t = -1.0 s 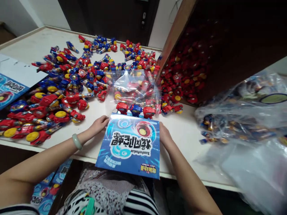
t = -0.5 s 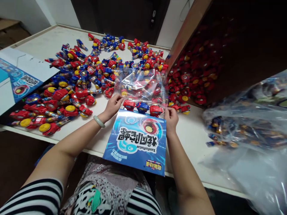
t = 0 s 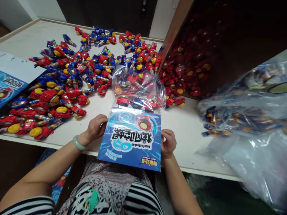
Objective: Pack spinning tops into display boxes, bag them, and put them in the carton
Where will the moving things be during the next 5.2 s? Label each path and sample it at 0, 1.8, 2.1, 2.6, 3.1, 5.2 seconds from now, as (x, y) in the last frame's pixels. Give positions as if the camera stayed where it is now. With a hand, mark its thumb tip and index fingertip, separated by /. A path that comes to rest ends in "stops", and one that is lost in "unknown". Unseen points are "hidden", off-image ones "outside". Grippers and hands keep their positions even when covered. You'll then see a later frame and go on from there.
blue display box filled with tops: (132, 133) (130, 131) (130, 132) (130, 132) (130, 130) (125, 146)
clear plastic bag: (137, 96) (130, 125) (130, 128) (129, 141) (129, 140) (118, 157)
left hand: (104, 123)/(108, 122) (97, 153)/(99, 150) (99, 144)/(101, 144) (100, 157)/(100, 156) (90, 152)/(88, 153) (64, 177)/(70, 172)
right hand: (161, 134)/(159, 132) (154, 159)/(154, 153) (151, 152)/(148, 148) (148, 164)/(149, 161) (153, 167)/(152, 164) outside/(118, 207)

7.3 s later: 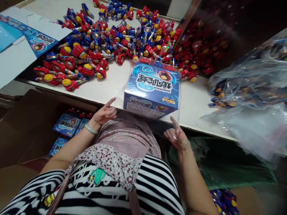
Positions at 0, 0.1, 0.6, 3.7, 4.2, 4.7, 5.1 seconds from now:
blue display box filled with tops: (152, 87) (151, 91) (150, 94) (160, 79) (113, 87) outside (21, 151)
clear plastic bag: (150, 96) (148, 99) (147, 98) (160, 79) (113, 84) outside (23, 147)
left hand: (112, 113)/(116, 98) (109, 115)/(113, 101) (108, 115)/(112, 101) (125, 78)/(126, 80) unknown
right hand: (176, 134)/(167, 117) (173, 142)/(166, 121) (164, 139)/(162, 134) (177, 96)/(174, 99) unknown

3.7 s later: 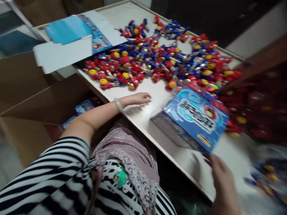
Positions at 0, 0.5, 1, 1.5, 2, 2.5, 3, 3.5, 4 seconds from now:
blue display box filled with tops: (193, 118) (141, 108) (40, 89) (48, 117) (60, 118) (69, 118) stops
clear plastic bag: (193, 118) (143, 106) (44, 83) (51, 115) (62, 116) (70, 118) stops
foldable blue and white display box: (81, 39) (81, 39) (81, 39) (81, 39) (81, 39) (81, 39) (88, 32) (85, 11) (134, 52)

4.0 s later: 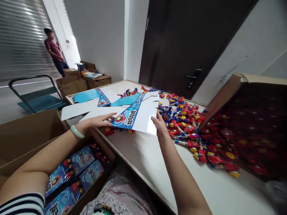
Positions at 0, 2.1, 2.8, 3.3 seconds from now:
foldable blue and white display box: (128, 113) outside (191, 193) (188, 201)
left hand: (114, 122)/(118, 115) (209, 170)/(231, 176) (174, 165)/(177, 165) (173, 166)/(174, 165)
right hand: (150, 117)/(153, 109) (217, 188)/(213, 192) (203, 202)/(196, 202) (193, 184)/(189, 161)

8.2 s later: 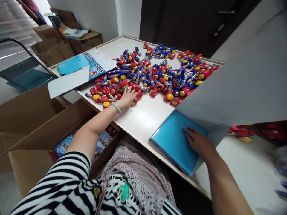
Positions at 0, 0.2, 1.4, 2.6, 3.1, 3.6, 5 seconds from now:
foldable blue and white display box: (186, 134) (191, 140) stops
red spinning top with yellow cap: (135, 98) (139, 103) (195, 119) (186, 116) stops
red spinning top with yellow cap: hidden hidden (139, 105) (181, 127) (186, 132) hidden (180, 126)
red spinning top with yellow cap: hidden hidden (144, 93) (144, 93) (144, 94) (184, 123) (184, 139)
left hand: (133, 99)/(139, 94) (136, 103)/(140, 101) (141, 108)/(141, 102) (169, 115)/(170, 107) (146, 102)/(145, 102) (167, 126)/(165, 133) (141, 90)/(136, 83)
right hand: (186, 134)/(182, 129) (190, 136)/(185, 132) (187, 120)/(199, 109) (173, 133)/(190, 117) (178, 133)/(190, 127) (175, 138)/(198, 121) (177, 144)/(189, 134)

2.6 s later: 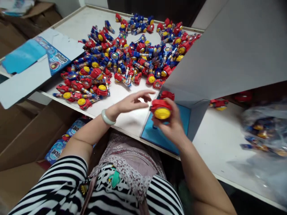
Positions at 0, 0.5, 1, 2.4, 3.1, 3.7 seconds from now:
red spinning top with yellow cap: (161, 110) (169, 112) hidden (160, 109) stops
red spinning top with yellow cap: (120, 78) (123, 79) (159, 108) (164, 122) (160, 123) (158, 123)
red spinning top with yellow cap: hidden hidden hidden (107, 72) (158, 133) (156, 142)
left hand: (146, 100)/(149, 90) (126, 89)/(125, 88) (144, 114)/(146, 121) (112, 76)/(106, 68) (155, 121)/(150, 109) (136, 101)/(136, 100)
right hand: (153, 119)/(168, 98) (162, 115)/(172, 106) (153, 125)/(175, 102) (159, 127)/(169, 116) (150, 145)/(171, 123) (152, 143)/(161, 138)

